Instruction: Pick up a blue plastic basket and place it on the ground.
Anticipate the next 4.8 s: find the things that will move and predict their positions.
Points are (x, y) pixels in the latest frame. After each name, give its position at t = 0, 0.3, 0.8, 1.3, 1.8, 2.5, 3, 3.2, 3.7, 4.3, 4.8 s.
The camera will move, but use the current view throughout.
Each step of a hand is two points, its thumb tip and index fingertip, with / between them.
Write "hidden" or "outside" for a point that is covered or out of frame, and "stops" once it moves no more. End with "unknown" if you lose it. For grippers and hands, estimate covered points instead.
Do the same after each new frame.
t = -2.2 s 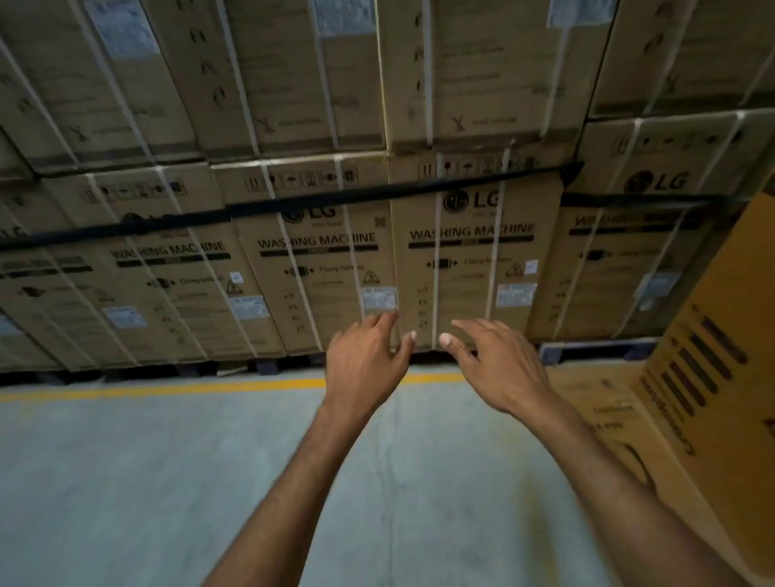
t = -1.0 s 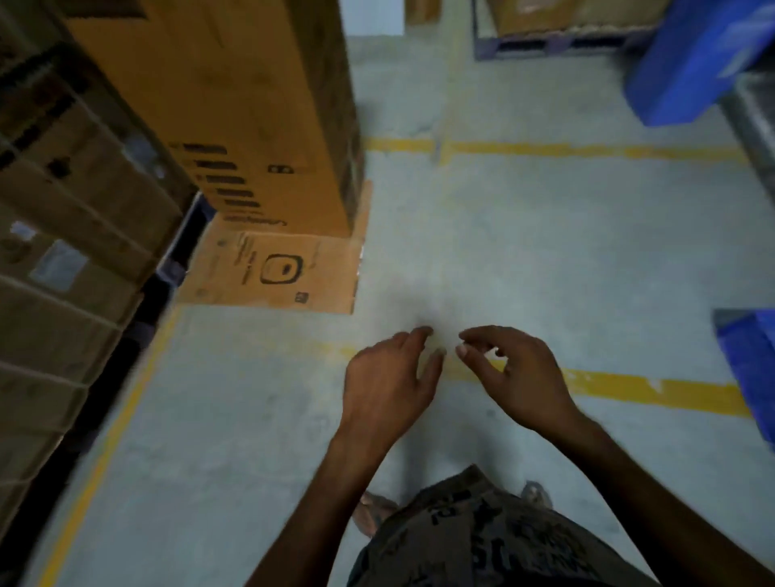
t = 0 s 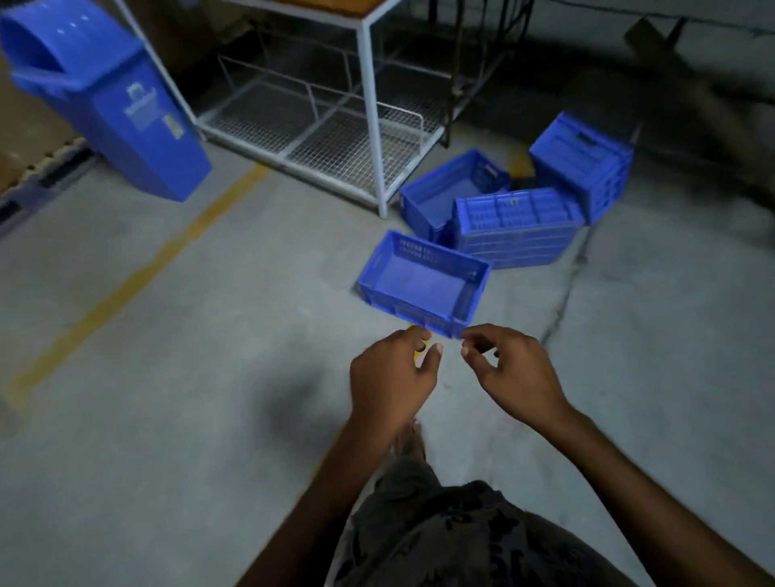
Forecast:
blue plastic basket with solid bottom: (424, 283) (424, 283) (424, 283) (424, 283) (425, 277) (423, 287) (365, 224) (332, 206) (314, 469) outside outside
left hand: (438, 343)/(426, 333) (468, 226)/(461, 224) (532, 151)/(524, 159) (491, 209)/(491, 214) (416, 312)/(420, 301) (405, 260)/(400, 252) (395, 214)/(377, 207) (380, 260)/(369, 249) outside unknown
right hand: (467, 348)/(462, 336) (503, 246)/(499, 234) (555, 167)/(550, 161) (520, 207)/(513, 207) (440, 312)/(441, 308) (452, 235)/(443, 237) (412, 195)/(407, 189) (428, 198)/(412, 197) (399, 432)/(355, 453) outside outside

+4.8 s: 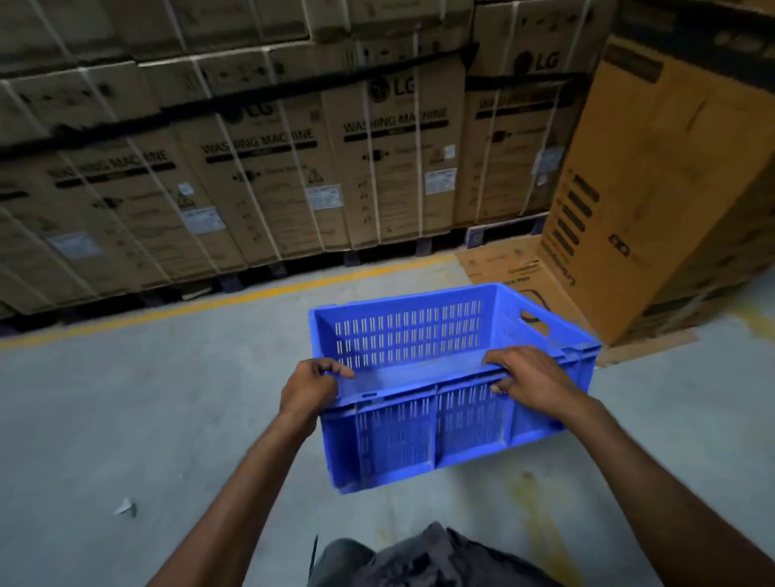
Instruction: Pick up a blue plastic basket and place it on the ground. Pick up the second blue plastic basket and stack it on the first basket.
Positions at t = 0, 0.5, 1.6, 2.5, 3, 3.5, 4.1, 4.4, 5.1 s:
blue plastic basket with solid bottom: (446, 381) (386, 311) (389, 294) stops
left hand: (324, 395)/(350, 382) (300, 280)/(308, 278) (347, 304)/(347, 299) (348, 310)/(351, 307) (347, 309)/(350, 306) (348, 309)/(350, 307) (349, 291)/(345, 281) (348, 256)/(343, 248) (386, 263)/(393, 240)
right hand: (498, 393)/(493, 375) (390, 298)/(392, 287) (389, 296)/(388, 293) (394, 302)/(394, 299) (396, 302)/(395, 301) (397, 302)/(396, 302) (397, 281)/(395, 275) (387, 251)/(390, 250) (408, 269)/(425, 257)

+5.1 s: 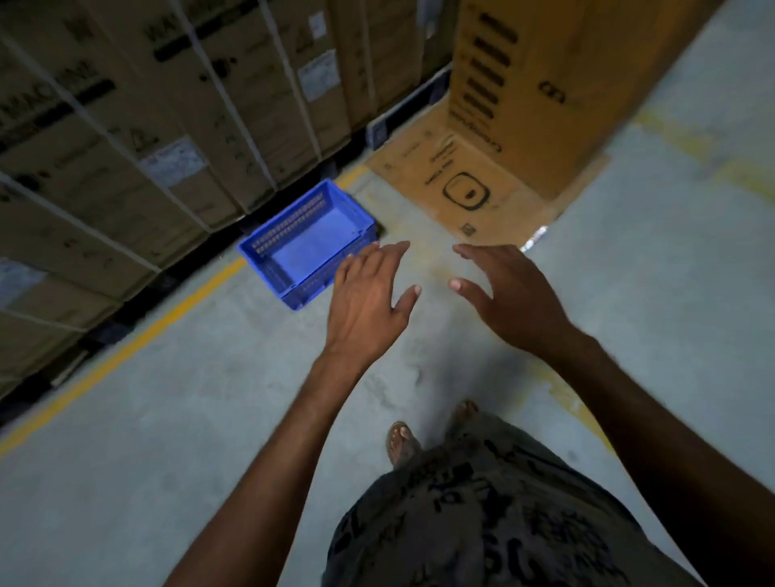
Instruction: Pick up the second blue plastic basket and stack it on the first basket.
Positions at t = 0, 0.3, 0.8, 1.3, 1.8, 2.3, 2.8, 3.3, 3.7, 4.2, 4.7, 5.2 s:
left hand: (429, 290)/(416, 247) (677, 393)/(674, 331) outside outside unknown
right hand: (468, 285)/(472, 251) (691, 410)/(723, 362) outside outside unknown

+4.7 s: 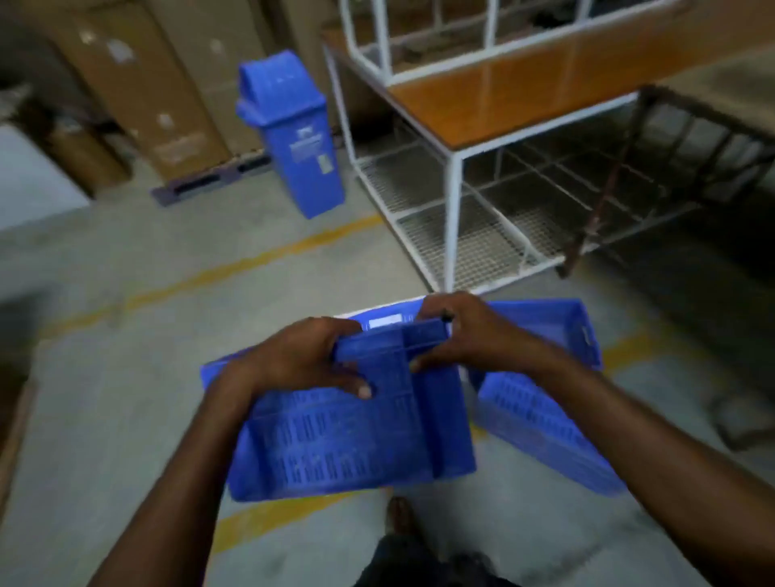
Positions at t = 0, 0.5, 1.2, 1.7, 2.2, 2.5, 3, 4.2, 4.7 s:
blue lattice-bottom basket with white edge: (351, 405) outside outside outside outside outside outside outside outside
left hand: (375, 392)/(358, 360) outside outside outside outside outside outside outside outside
right hand: (413, 371)/(428, 341) outside outside outside outside outside outside outside outside

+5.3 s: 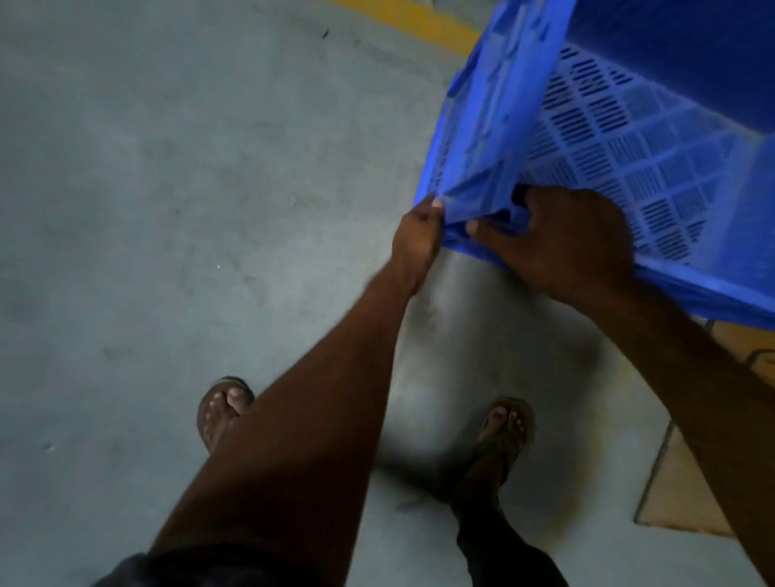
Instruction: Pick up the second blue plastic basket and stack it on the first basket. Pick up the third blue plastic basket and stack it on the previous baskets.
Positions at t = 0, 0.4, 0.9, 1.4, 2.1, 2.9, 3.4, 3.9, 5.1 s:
blue plastic basket with solid bottom: (438, 169) (436, 166) (510, 271) stops
blue lattice-bottom basket with white edge: (618, 151) (622, 134) (693, 134) (724, 103) stops
left hand: (441, 202)/(448, 219) (440, 205)/(438, 209) (439, 214)/(440, 202) unknown
right hand: (468, 218)/(501, 213) (483, 227)/(505, 216) (477, 254)/(489, 213) unknown

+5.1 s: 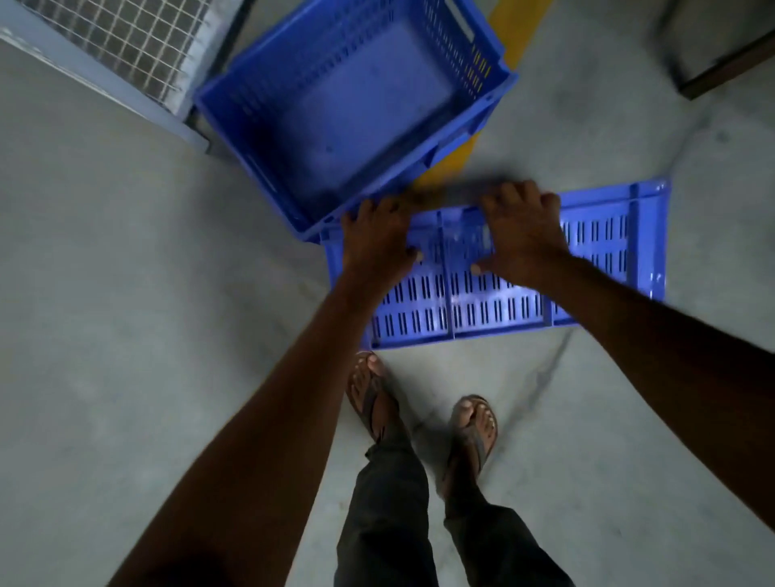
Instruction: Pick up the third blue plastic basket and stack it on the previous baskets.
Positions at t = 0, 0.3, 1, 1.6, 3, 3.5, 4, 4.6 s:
blue plastic basket with broken rim: (496, 266) (503, 315) hidden hidden outside outside outside outside
left hand: (410, 253)/(405, 211) (416, 366)/(406, 331) unknown
right hand: (476, 272)/(485, 204) (529, 338)/(537, 312) unknown

